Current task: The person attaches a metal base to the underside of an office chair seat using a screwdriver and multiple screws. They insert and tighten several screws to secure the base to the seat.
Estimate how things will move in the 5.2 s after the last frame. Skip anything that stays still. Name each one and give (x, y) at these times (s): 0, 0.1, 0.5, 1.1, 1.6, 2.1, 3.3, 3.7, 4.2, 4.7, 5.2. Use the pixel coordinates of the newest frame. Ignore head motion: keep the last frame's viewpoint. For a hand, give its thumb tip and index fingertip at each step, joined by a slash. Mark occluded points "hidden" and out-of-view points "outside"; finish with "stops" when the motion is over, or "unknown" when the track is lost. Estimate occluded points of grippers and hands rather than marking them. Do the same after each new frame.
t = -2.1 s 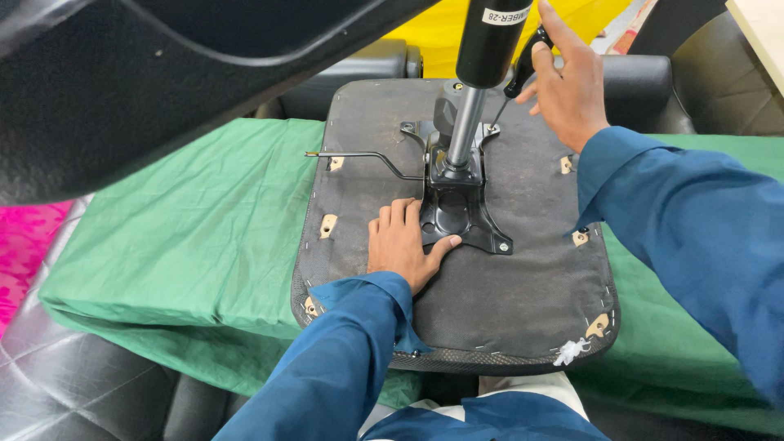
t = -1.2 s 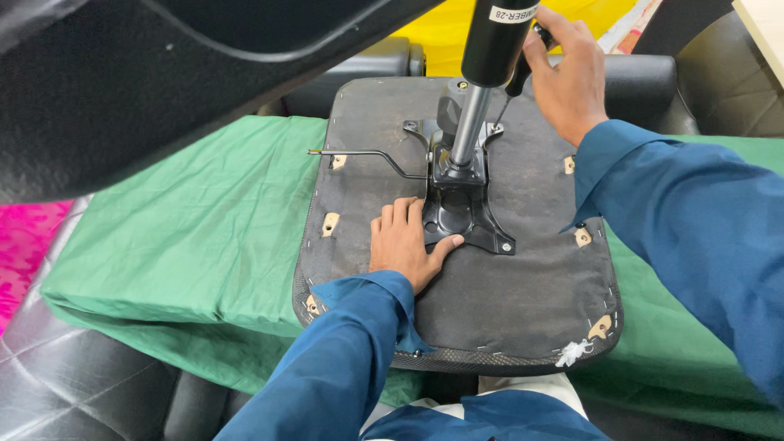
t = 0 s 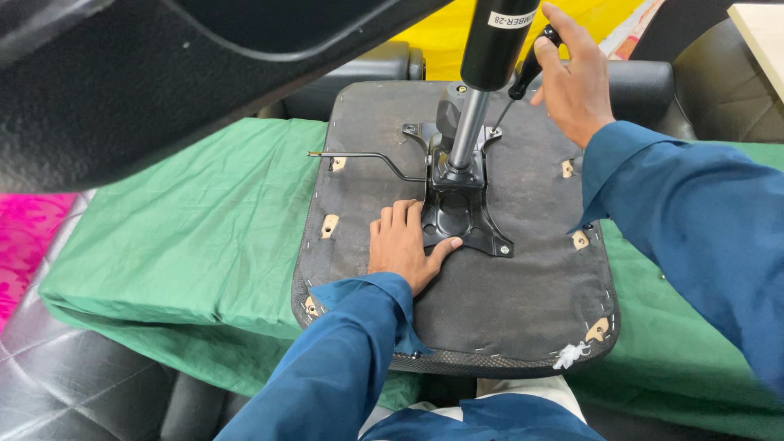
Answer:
black-handled screwdriver: (524, 78) (522, 79) (520, 79) (518, 79) (519, 79) (515, 83) (555, 138) (587, 188) (627, 236) (614, 246) (614, 248)
right hand: (542, 48)/(546, 12) (539, 48)/(545, 6) (534, 44)/(539, 7) (535, 50)/(542, 6) (528, 49)/(535, 13) (522, 50)/(527, 23) (555, 135)/(584, 115) (581, 194)/(592, 185) (619, 236)/(631, 236) (603, 257)/(621, 253) (653, 247)/(671, 241)

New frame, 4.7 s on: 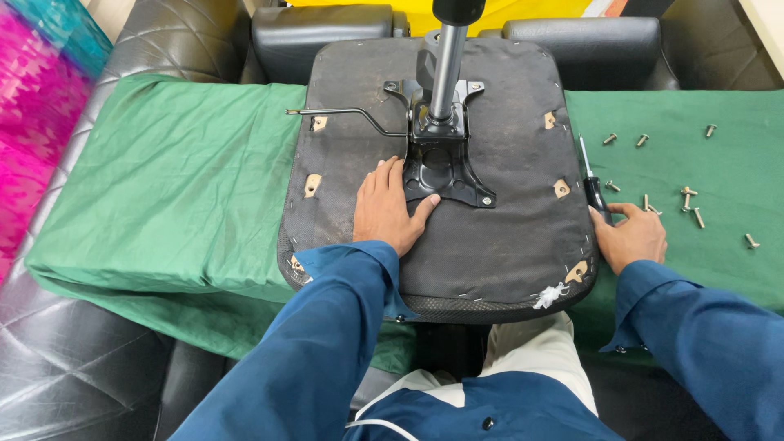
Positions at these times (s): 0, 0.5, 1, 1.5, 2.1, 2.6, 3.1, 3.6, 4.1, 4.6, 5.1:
black-handled screwdriver: (593, 190) (593, 191) (593, 191) (593, 191) (593, 191) (593, 191) (593, 191) (593, 191) (593, 191) (585, 191) (636, 174)
small silver screw: hidden hidden hidden hidden (595, 199) (568, 204) (568, 236) (569, 269) stops
left hand: (436, 197)/(396, 158) (437, 199)/(396, 158) (436, 198)/(397, 158) (434, 199)/(395, 158) (408, 244)/(372, 186) (384, 253)/(353, 201) stops
right hand: (591, 213)/(609, 209) (641, 202)/(658, 196) (638, 211)/(654, 211) (645, 207)/(651, 215) (603, 206)/(611, 201) (578, 213)/(574, 201) (583, 245)/(574, 234) (589, 268)/(576, 263) (583, 262)/(573, 257) (580, 221)/(602, 216) (652, 170)/(660, 171)

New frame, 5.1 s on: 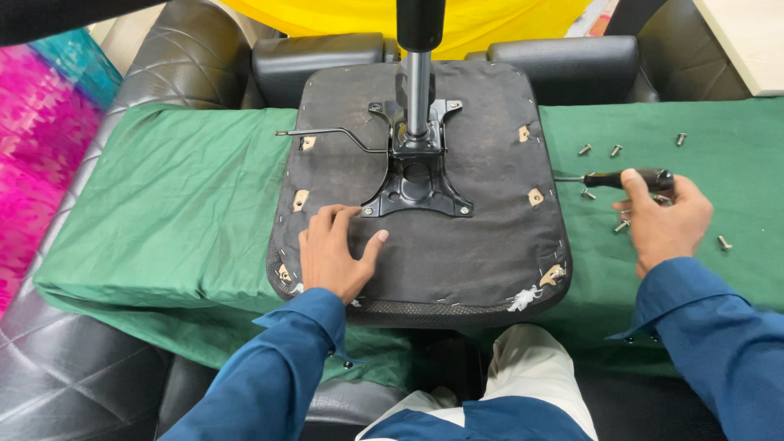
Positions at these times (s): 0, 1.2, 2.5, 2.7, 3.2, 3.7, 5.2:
black-handled screwdriver: (609, 179) (646, 228) (622, 225) (623, 226) (612, 226) (610, 228) (629, 220)
left hand: (381, 238)/(360, 214) (562, 281)/(559, 266) (560, 274)/(555, 265) (559, 271)/(557, 263) (561, 277)/(555, 266) stops
right hand: (628, 176)/(636, 177) (643, 202)/(710, 181) (652, 202)/(665, 168) (637, 194)/(660, 177) (634, 202)/(645, 168) (647, 208)/(650, 170) (669, 205)/(663, 155)

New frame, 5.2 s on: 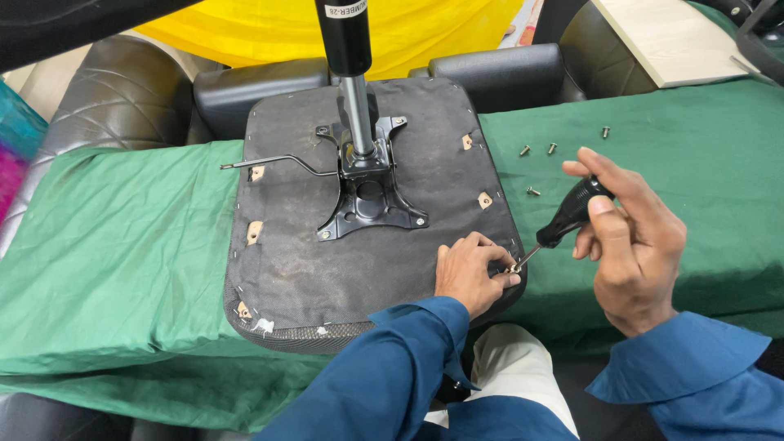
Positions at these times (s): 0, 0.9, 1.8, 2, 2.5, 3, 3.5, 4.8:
black-handled screwdriver: (561, 224) (561, 229) (561, 231) (557, 227) (562, 227) (565, 227) (570, 239) (574, 243)
left hand: (519, 282)/(512, 269) (519, 279)/(514, 268) (520, 281)/(513, 269) (520, 281)/(514, 270) (520, 282)/(513, 271) (519, 280)/(512, 271) (503, 277)/(501, 251) (336, 249)/(316, 244)
right hand: (598, 204)/(586, 158) (598, 206)/(590, 170) (566, 204)/(574, 179) (598, 208)/(584, 163) (599, 207)/(589, 167) (598, 199)/(588, 172) (576, 215)/(589, 187) (584, 210)/(598, 188)

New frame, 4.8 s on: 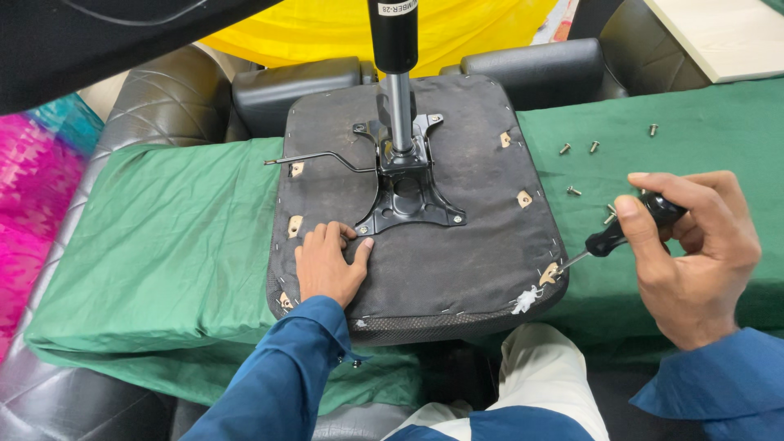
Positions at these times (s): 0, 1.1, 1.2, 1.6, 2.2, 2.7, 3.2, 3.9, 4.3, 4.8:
black-handled screwdriver: (615, 235) (604, 230) (603, 228) (606, 229) (609, 228) (610, 230) (604, 228) (602, 224) (598, 227) (607, 229)
right hand: (625, 203)/(640, 180) (649, 208)/(653, 157) (633, 207)/(645, 172) (651, 204)/(643, 170) (646, 199)/(642, 169) (635, 192)/(636, 173) (621, 191)/(627, 171) (639, 205)/(635, 163) (619, 197)/(621, 174) (624, 188)/(630, 172)

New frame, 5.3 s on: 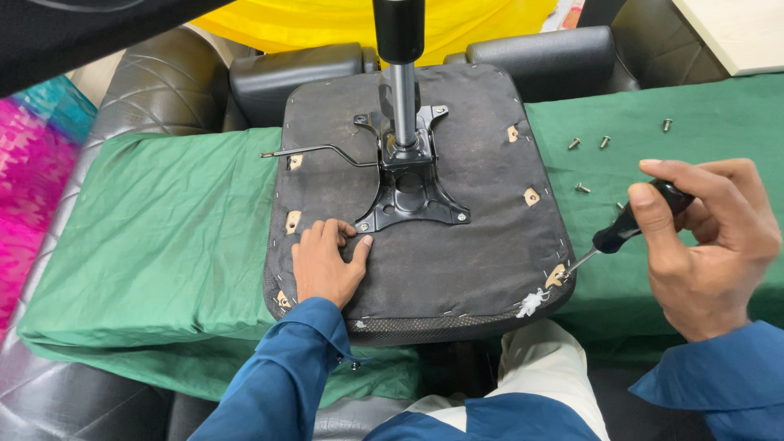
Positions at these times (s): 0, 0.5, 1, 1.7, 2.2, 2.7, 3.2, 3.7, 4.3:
right hand: (642, 190)/(650, 167) (644, 192)/(657, 171) (658, 206)/(662, 169) (663, 209)/(668, 179) (668, 213)/(668, 177) (668, 214)/(672, 162) (677, 213)/(659, 159) (664, 201)/(650, 167) (644, 198)/(648, 177)

